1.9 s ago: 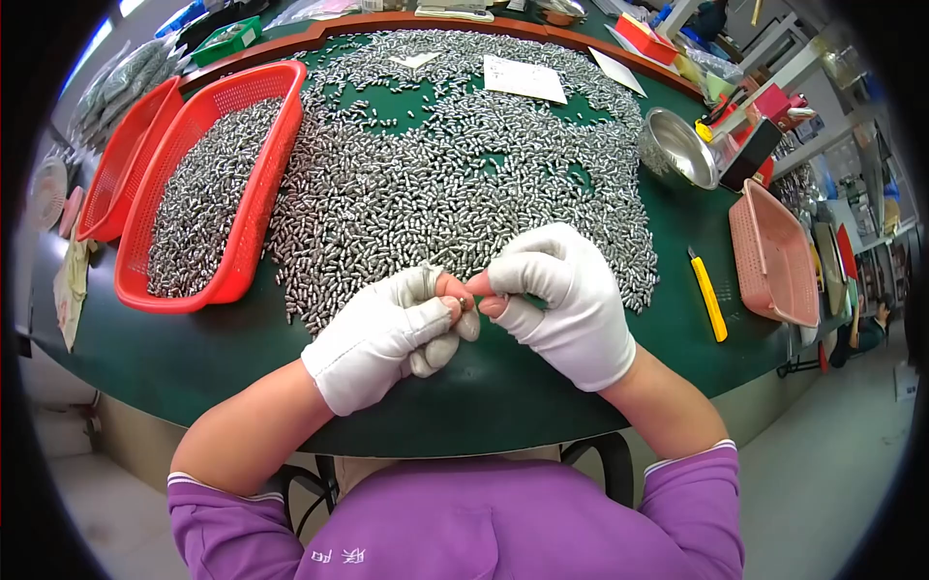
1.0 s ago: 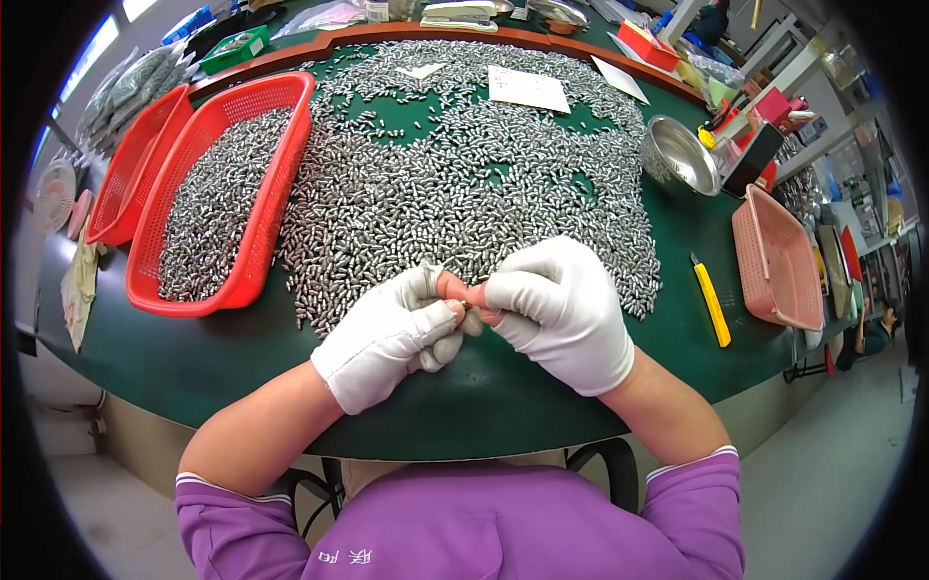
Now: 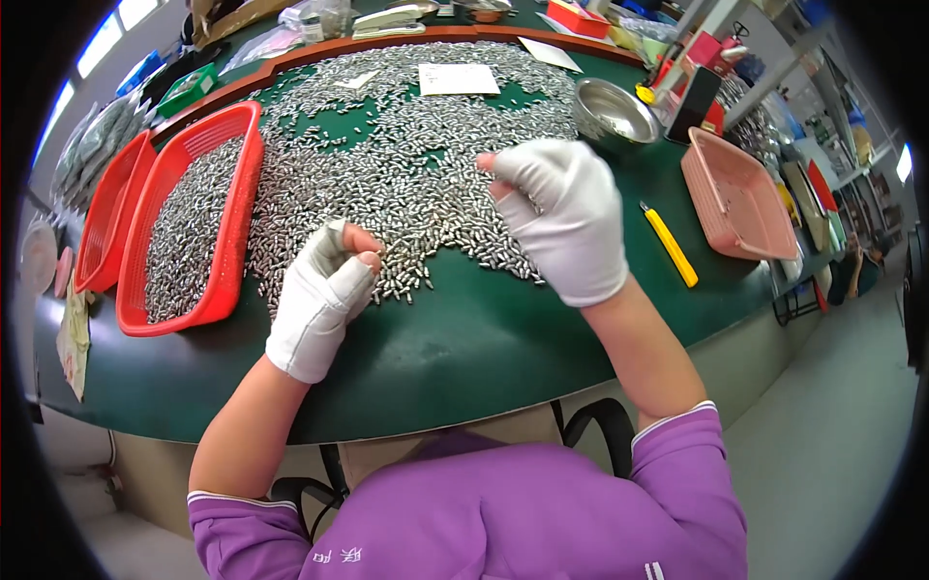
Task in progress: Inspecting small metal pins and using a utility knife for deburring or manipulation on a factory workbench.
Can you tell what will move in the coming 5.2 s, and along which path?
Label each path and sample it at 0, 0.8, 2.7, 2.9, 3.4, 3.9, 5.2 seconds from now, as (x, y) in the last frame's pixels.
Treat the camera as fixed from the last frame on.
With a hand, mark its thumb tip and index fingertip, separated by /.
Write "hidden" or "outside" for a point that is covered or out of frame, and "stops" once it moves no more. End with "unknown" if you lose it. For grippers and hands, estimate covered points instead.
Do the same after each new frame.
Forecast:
yellow utility knife: (669, 245) (614, 324) (676, 251) (665, 242) stops
left hand: (374, 257)/(369, 252) (415, 377)/(414, 371) (370, 280)/(366, 276) (379, 249)/(386, 238) (329, 226)/(340, 222) (341, 236)/(354, 231) (352, 249)/(366, 249)
right hand: (504, 186)/(489, 164) (623, 336)/(615, 313) (673, 278)/(673, 237) (661, 262)/(663, 232) (460, 309)/(448, 302) (444, 344)/(423, 334) (767, 342)/(769, 334)

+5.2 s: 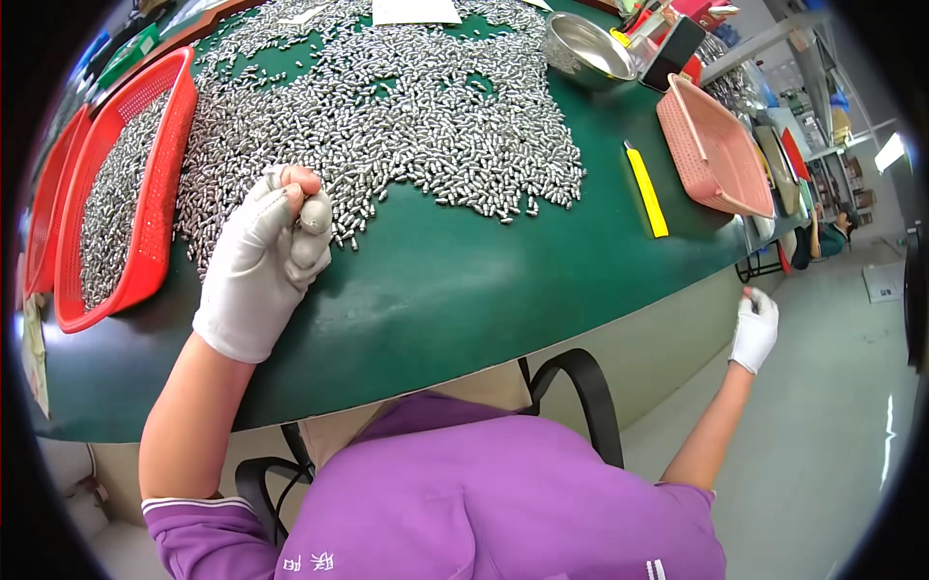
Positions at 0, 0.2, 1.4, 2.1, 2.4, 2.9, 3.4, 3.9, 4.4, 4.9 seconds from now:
left hand: (290, 185)/(307, 184) (292, 187)/(307, 177) (354, 231)/(364, 221) (361, 232)/(364, 234) (356, 233)/(365, 228) (356, 235)/(366, 222) (365, 233)/(370, 233) (340, 224)/(352, 216) (360, 234)/(367, 237) (357, 235)/(364, 230)
right hand: (743, 299)/(745, 292) (733, 300)/(748, 295) (397, 213)/(402, 199) (386, 229)/(386, 215) (418, 176)/(414, 164) (396, 213)/(397, 198) (393, 215)/(390, 198) (394, 222)/(390, 207) (378, 243)/(385, 213) (413, 179)/(409, 161)

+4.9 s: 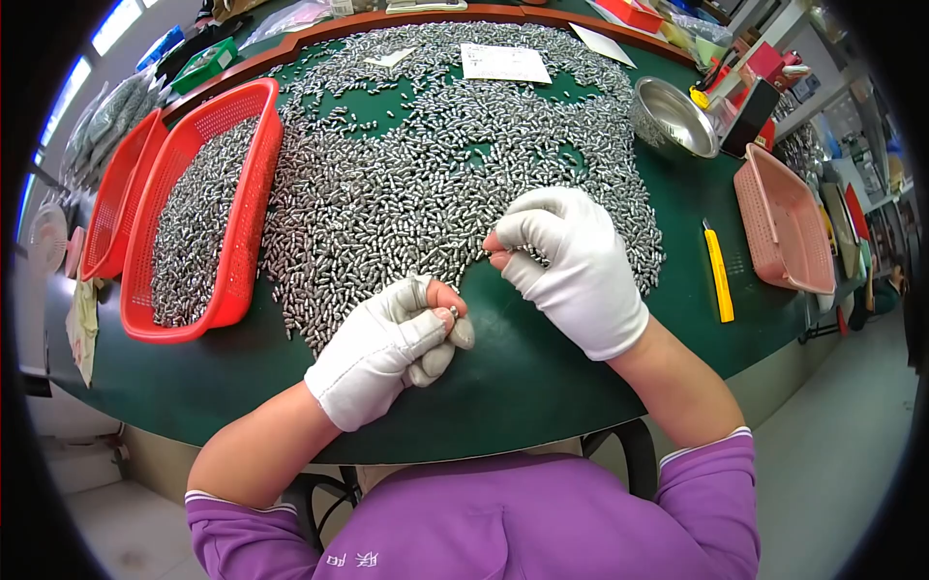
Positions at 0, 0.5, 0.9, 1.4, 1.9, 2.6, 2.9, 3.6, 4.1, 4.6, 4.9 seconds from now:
right hand: (504, 259)/(503, 244) (504, 264)/(508, 252) (476, 297)/(480, 284) (486, 282)/(487, 266) (508, 261)/(507, 245) (507, 268)/(513, 255) (470, 309)/(476, 290) (503, 252)/(505, 238) (515, 266)/(519, 254) (499, 275)/(506, 260) (479, 293)/(485, 275)

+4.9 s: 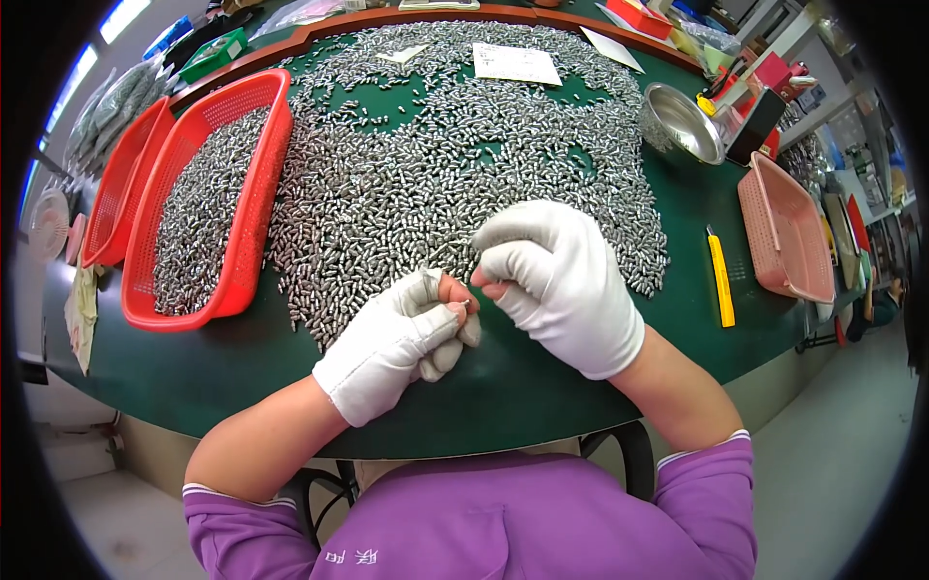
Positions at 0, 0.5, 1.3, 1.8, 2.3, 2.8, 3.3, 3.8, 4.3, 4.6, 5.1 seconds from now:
left hand: (466, 302)/(466, 302) (459, 295)/(463, 303) (469, 309)/(471, 313) (458, 296)/(467, 310) (460, 307)/(469, 297) (466, 306)/(469, 307) (451, 290)/(464, 305) (459, 295)/(462, 309) stops
right hand: (489, 289)/(496, 271) (525, 246)/(526, 235) (480, 332)/(483, 299) (513, 257)/(517, 242) (501, 272)/(508, 259) (484, 313)/(491, 287) (505, 261)/(512, 245) (479, 316)/(484, 288) (506, 261)/(519, 257) (497, 296)/(497, 282) (492, 311)/(498, 303)

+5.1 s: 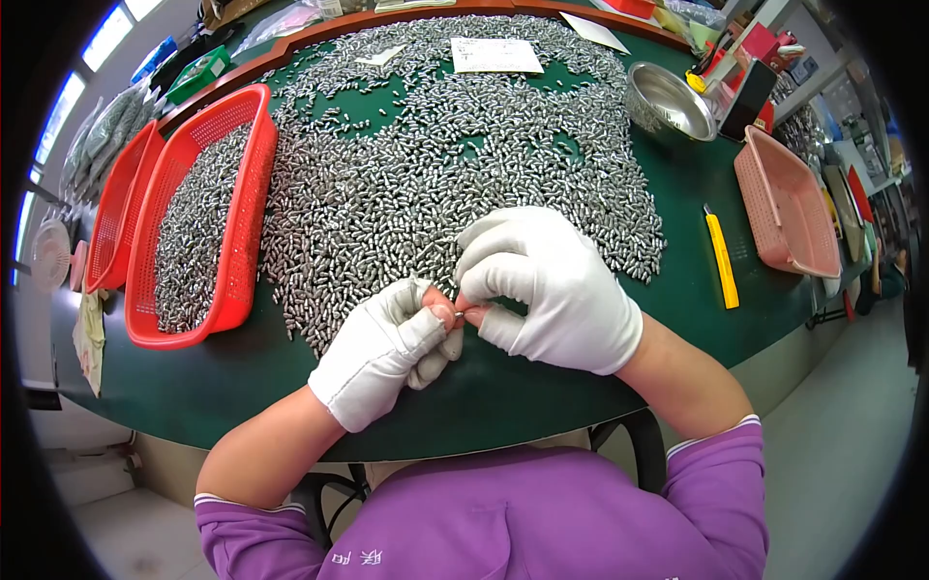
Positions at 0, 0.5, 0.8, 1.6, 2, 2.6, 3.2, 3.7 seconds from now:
left hand: (443, 301)/(447, 317) (458, 317)/(451, 328) (459, 319)/(450, 330) (458, 320)/(448, 325) (456, 318)/(445, 325) (459, 322)/(448, 328) (444, 297)/(437, 305) (432, 299)/(444, 295)
right hand: (480, 308)/(484, 300) (484, 318)/(485, 308) (504, 254)/(500, 249) (475, 316)/(474, 296) (500, 247)/(492, 233) (487, 259)/(497, 255) (510, 237)/(511, 225) (491, 258)/(494, 241)

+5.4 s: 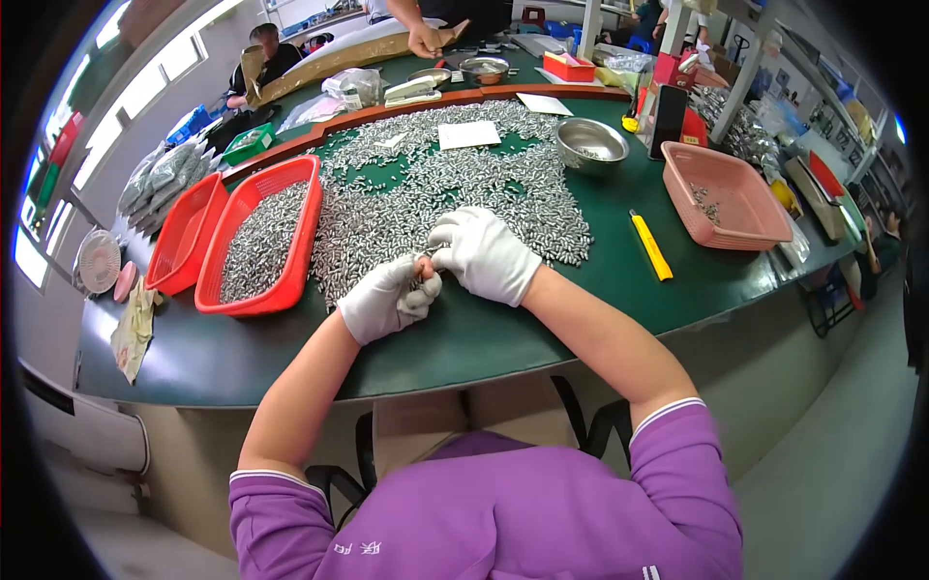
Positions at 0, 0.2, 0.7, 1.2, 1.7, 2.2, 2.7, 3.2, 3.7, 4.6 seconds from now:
handful of small metal pins: hidden hidden hidden hidden (382, 275) (410, 301) (420, 306) stops
left hand: (418, 259)/(425, 273) (415, 255)/(420, 263) (417, 260)/(421, 276) (426, 272)/(426, 275) (373, 252)/(389, 253) (400, 279)/(418, 278) (407, 284)/(423, 285) stops
right hand: (451, 266)/(442, 259) (462, 237)/(453, 231) (485, 210)/(476, 201) (498, 206)/(488, 201) (489, 218)/(480, 214) (469, 275)/(453, 259) (485, 281)/(477, 277) (471, 278)/(472, 271) (473, 259)/(478, 255) (483, 269)/(477, 256)

